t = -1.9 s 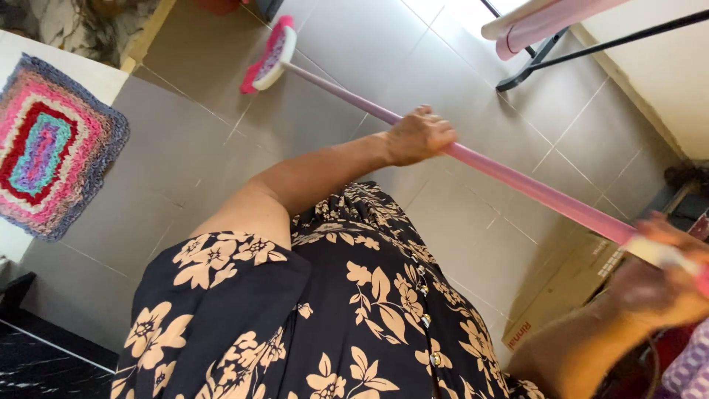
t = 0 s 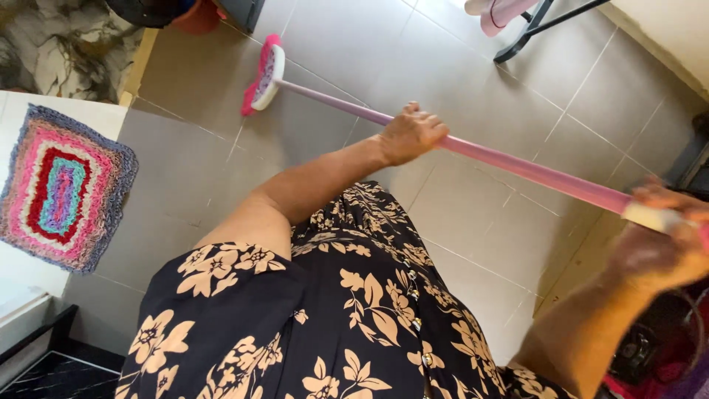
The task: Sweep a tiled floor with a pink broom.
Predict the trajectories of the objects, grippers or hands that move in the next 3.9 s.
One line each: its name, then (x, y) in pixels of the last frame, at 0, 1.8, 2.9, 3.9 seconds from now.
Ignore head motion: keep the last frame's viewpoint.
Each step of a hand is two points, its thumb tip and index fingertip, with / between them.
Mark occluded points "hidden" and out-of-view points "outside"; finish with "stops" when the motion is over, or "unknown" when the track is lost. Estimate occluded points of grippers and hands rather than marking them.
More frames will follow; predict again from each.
pink broom: (456, 145) (497, 163) (477, 83) (500, 173)
left hand: (442, 141)/(443, 135) (486, 158)/(492, 147) (447, 73)/(459, 69) (484, 170)/(493, 160)
right hand: (683, 230)/(677, 220) outside/(708, 262) (564, 191)/(586, 182) (702, 306)/(680, 283)

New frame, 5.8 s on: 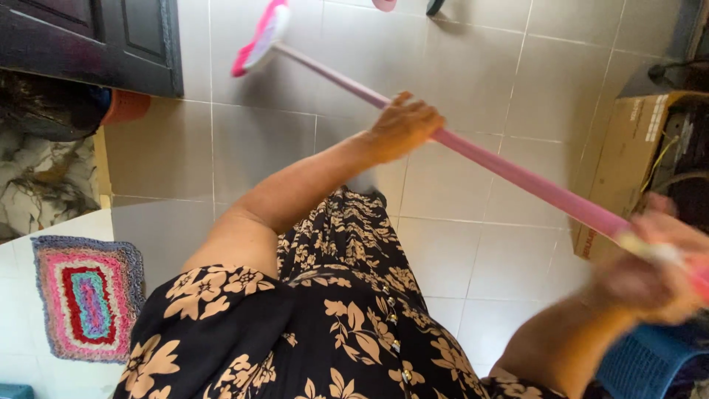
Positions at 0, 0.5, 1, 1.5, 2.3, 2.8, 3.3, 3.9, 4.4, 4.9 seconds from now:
pink broom: (450, 140) (426, 112) (491, 132) (468, 188) (292, 134) (445, 155) (406, 150) (293, 139) (455, 143) (381, 156)
left hand: (432, 137)/(438, 128) (408, 105)/(413, 98) (470, 122)/(485, 114) (454, 178)/(463, 170) (300, 122)/(298, 116) (429, 160)/(432, 142) (392, 159)/(391, 141) (308, 127)/(302, 119) (440, 153)/(443, 136) (378, 151)/(381, 135)
right hand: (653, 249)/(668, 237) (561, 215)/(578, 205) (609, 277)/(633, 272) (652, 345)/(648, 324) (431, 188)/(440, 174) unknown

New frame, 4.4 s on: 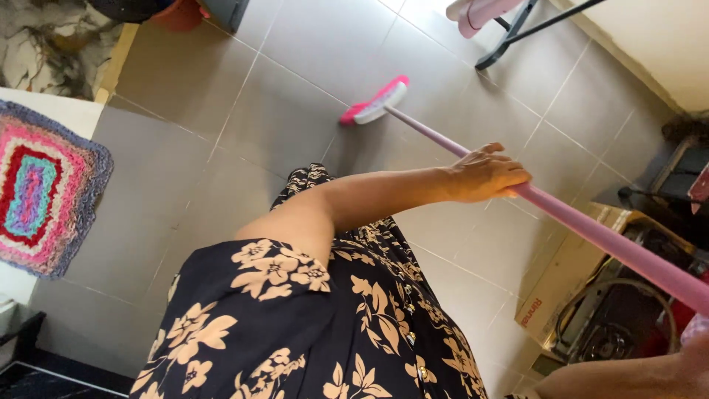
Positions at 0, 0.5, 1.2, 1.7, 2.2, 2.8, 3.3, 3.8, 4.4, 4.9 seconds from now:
pink broom: (532, 194) (480, 178) (457, 145) (554, 202) (466, 159) (475, 154) (553, 210) (452, 135) (451, 108) (556, 184)
left hand: (513, 198)/(525, 184) (460, 173)/(471, 161) (441, 143)/(446, 134) (535, 209)/(548, 197) (448, 154)/(454, 147) (457, 154)/(463, 146) (533, 214)/(541, 200) (437, 140)/(437, 127) (432, 109)/(434, 100) (536, 186)/(543, 175)

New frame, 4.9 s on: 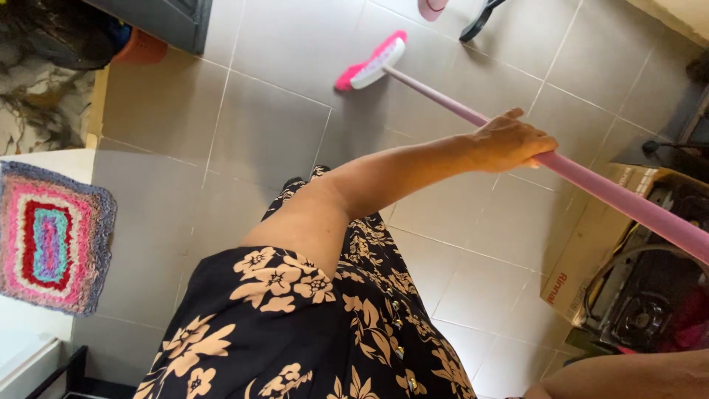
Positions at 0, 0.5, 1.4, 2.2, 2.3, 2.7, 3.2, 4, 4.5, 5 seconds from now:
pink broom: (556, 163) (468, 127) (432, 82) (533, 201) (535, 217) (527, 271) (447, 252) (368, 223) (501, 283) (446, 273)
left hand: (534, 167)/(540, 155) (451, 128)/(454, 119) (409, 73)/(419, 65) (508, 180)/(522, 177) (513, 195)/(527, 191) (509, 253)/(523, 247) (433, 239)/(441, 232) (369, 198)/(369, 192) (481, 282)/(493, 272) (429, 273)/(437, 261)

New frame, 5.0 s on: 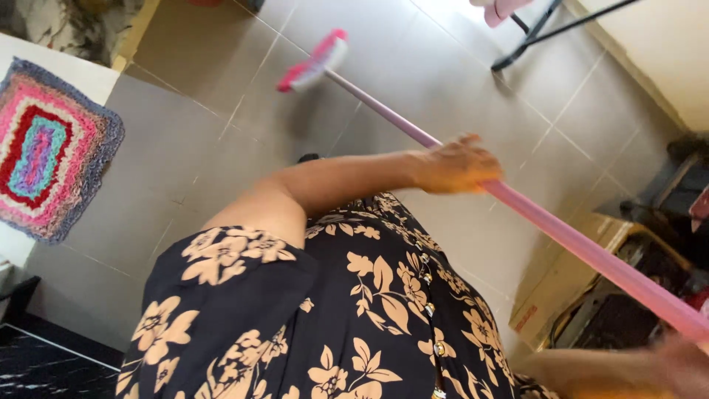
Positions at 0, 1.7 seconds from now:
pink broom: (503, 193) (496, 159)
left hand: (482, 196)/(494, 183) (479, 158)/(486, 150)
right hand: (696, 320)/(694, 317) (704, 246)/(708, 224)

